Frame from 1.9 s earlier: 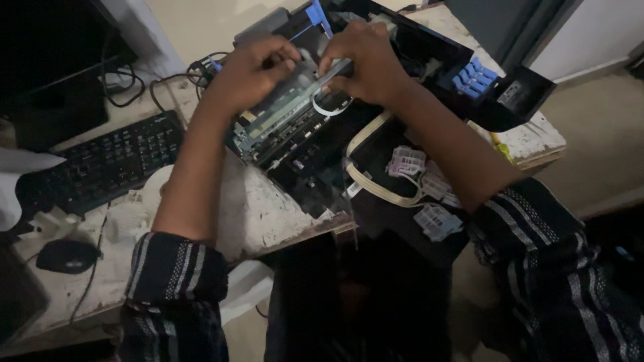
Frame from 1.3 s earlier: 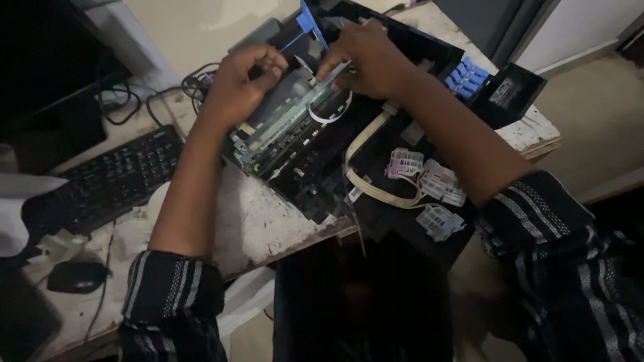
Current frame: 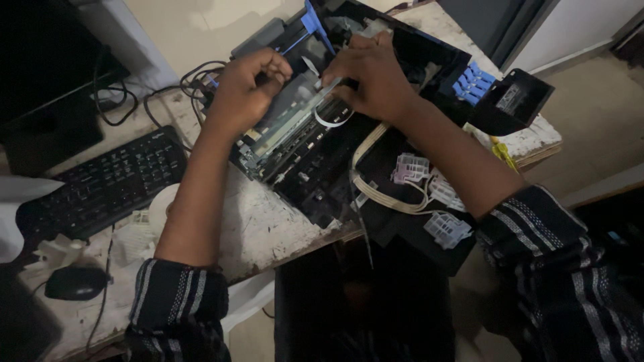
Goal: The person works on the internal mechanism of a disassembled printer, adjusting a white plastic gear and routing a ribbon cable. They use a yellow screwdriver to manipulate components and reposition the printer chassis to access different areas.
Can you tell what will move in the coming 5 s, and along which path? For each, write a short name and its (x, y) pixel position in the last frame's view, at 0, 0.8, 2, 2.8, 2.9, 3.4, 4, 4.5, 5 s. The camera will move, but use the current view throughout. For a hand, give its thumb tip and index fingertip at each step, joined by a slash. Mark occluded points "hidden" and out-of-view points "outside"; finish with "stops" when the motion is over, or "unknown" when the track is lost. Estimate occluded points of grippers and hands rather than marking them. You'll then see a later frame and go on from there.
black printer carriage: (370, 107) (383, 79) (368, 96) (354, 106) (354, 107) (348, 109) (344, 116) (336, 127) (307, 152)
left hand: (280, 81)/(285, 75) (275, 78)/(282, 73) (280, 79)/(280, 73) (310, 103)/(314, 70) (308, 104)/(311, 74) (289, 120)/(291, 91) (311, 122)/(304, 82) (300, 139)/(312, 82) (258, 158)/(266, 108)
right hand: (331, 94)/(328, 85) (386, 57)/(397, 46) (371, 78)/(368, 70) (371, 92)/(351, 82) (362, 94)/(353, 84) (353, 97)/(353, 84) (354, 99)/(347, 85) (347, 106)/(340, 90) (322, 132)/(337, 126)

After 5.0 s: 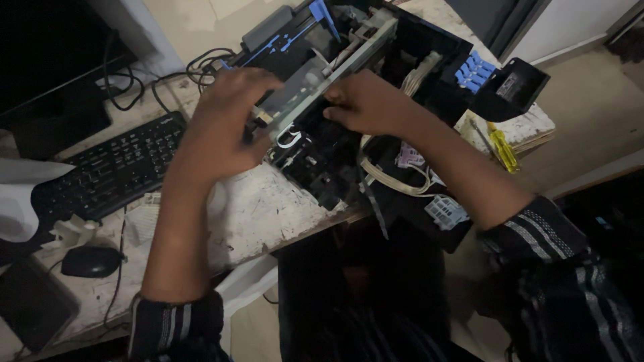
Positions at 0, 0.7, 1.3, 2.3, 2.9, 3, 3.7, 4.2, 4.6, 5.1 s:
black printer carriage: (319, 131) (300, 149) stops
left hand: (270, 137)/(278, 88) (270, 183)/(259, 156) (268, 182)/(245, 154) (259, 179)/(238, 161) (321, 193)/(316, 115) (319, 192)/(320, 112) (232, 166)/(188, 108) (256, 148)/(249, 118) (292, 104)/(293, 81) (232, 153)/(226, 140)
right hand: (329, 115)/(344, 109) (311, 141)/(311, 129) (356, 85)/(349, 64) (345, 86)/(343, 77) (339, 94)/(343, 75) (339, 92)/(343, 75) (340, 85)/(342, 74) (344, 82)/(345, 74) (341, 83)/(340, 72) (338, 86)/(338, 74)

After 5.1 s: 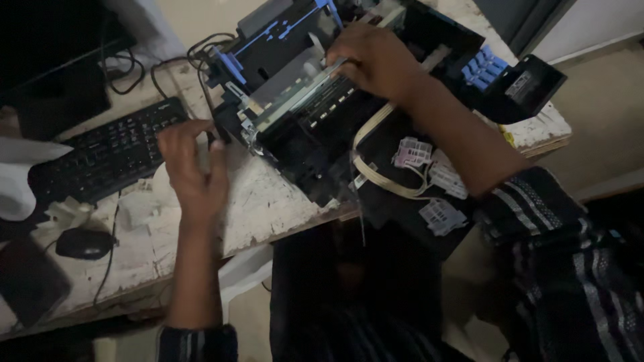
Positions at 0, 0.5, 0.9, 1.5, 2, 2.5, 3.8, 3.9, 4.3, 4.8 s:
black printer carriage: (288, 142) (288, 142) (288, 142) (300, 154) (364, 89) (375, 72) stops
left hand: (217, 141)/(211, 128) (231, 153)/(221, 142) (252, 171)/(235, 129) (273, 174)/(322, 119) (338, 103)/(389, 25) (265, 77)/(266, 54) (281, 83)/(297, 58) (281, 82)/(300, 63) (277, 82)/(296, 57) (273, 85)/(292, 61)
right hand: (332, 76)/(332, 63) (334, 77)/(330, 62) (405, 50)/(407, 10) (416, 69)/(454, 47) (418, 66)/(451, 43) (417, 62)/(456, 44) (339, 39)/(334, 39) (336, 53)/(325, 54) (330, 51)/(322, 59) (330, 60)/(321, 63)

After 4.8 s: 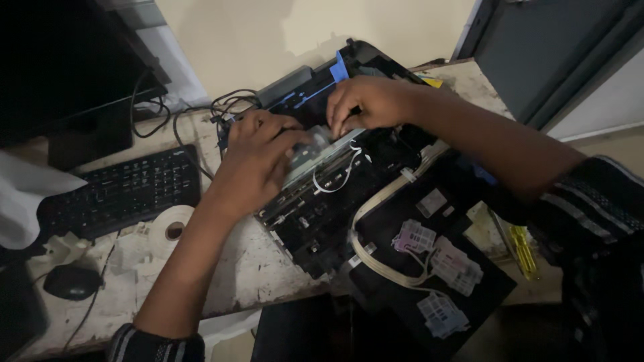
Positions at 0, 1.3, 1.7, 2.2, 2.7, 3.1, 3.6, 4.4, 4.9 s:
black printer carriage: (387, 148) (387, 148) (387, 148) (387, 148) (387, 148) (387, 148) (393, 147) (292, 215) (293, 215)
left hand: (288, 158)/(308, 140) (324, 207)/(330, 161) (324, 206)/(324, 163) (321, 205)/(321, 168) (327, 205)/(334, 165) (323, 201)/(327, 169) (282, 148)/(287, 128) (197, 173)/(213, 163) (210, 184)/(222, 175)
right hand: (345, 134)/(336, 137) (344, 131)/(334, 132) (344, 130)/(335, 128) (343, 134)/(334, 135) (344, 134)/(338, 130) (376, 107)/(373, 101) (395, 138)/(400, 123) (306, 208)/(320, 206) (307, 210)/(327, 212)

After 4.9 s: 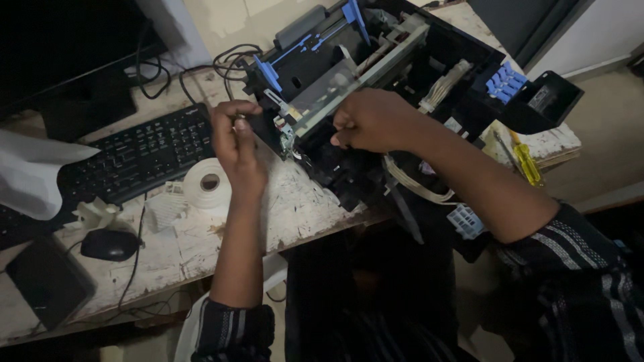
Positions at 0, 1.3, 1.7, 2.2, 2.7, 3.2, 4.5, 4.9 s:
left hand: (243, 119)/(252, 110) (267, 174)/(258, 143) (337, 204)/(268, 147) (319, 190)/(269, 148) (279, 171)/(261, 147) (275, 171)/(260, 149) (263, 171)/(262, 152) (263, 172)/(264, 152)
right hand: (334, 143)/(354, 144) (344, 130)/(361, 127) (337, 139)/(349, 131) (364, 97)/(358, 94) (368, 57)/(356, 58) (363, 60)/(352, 60) (362, 68)/(352, 70) (362, 69)/(352, 71)

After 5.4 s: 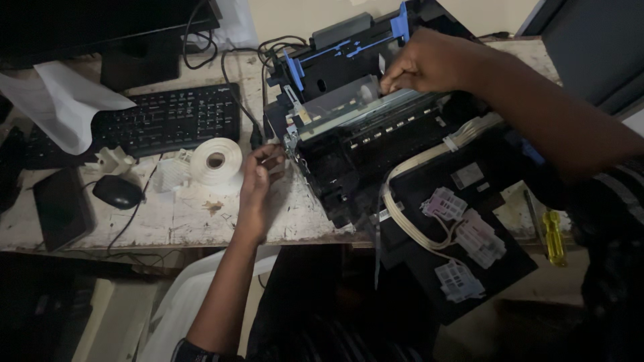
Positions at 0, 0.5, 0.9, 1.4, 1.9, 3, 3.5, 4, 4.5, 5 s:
left hand: (259, 166)/(274, 148) (269, 171)/(269, 150) (284, 170)/(313, 172) (289, 172)/(307, 168) (292, 169)/(301, 162) (297, 168)/(293, 160) (294, 170)/(297, 166) (303, 181)/(310, 170) (299, 182)/(311, 172) (297, 180)/(308, 173)

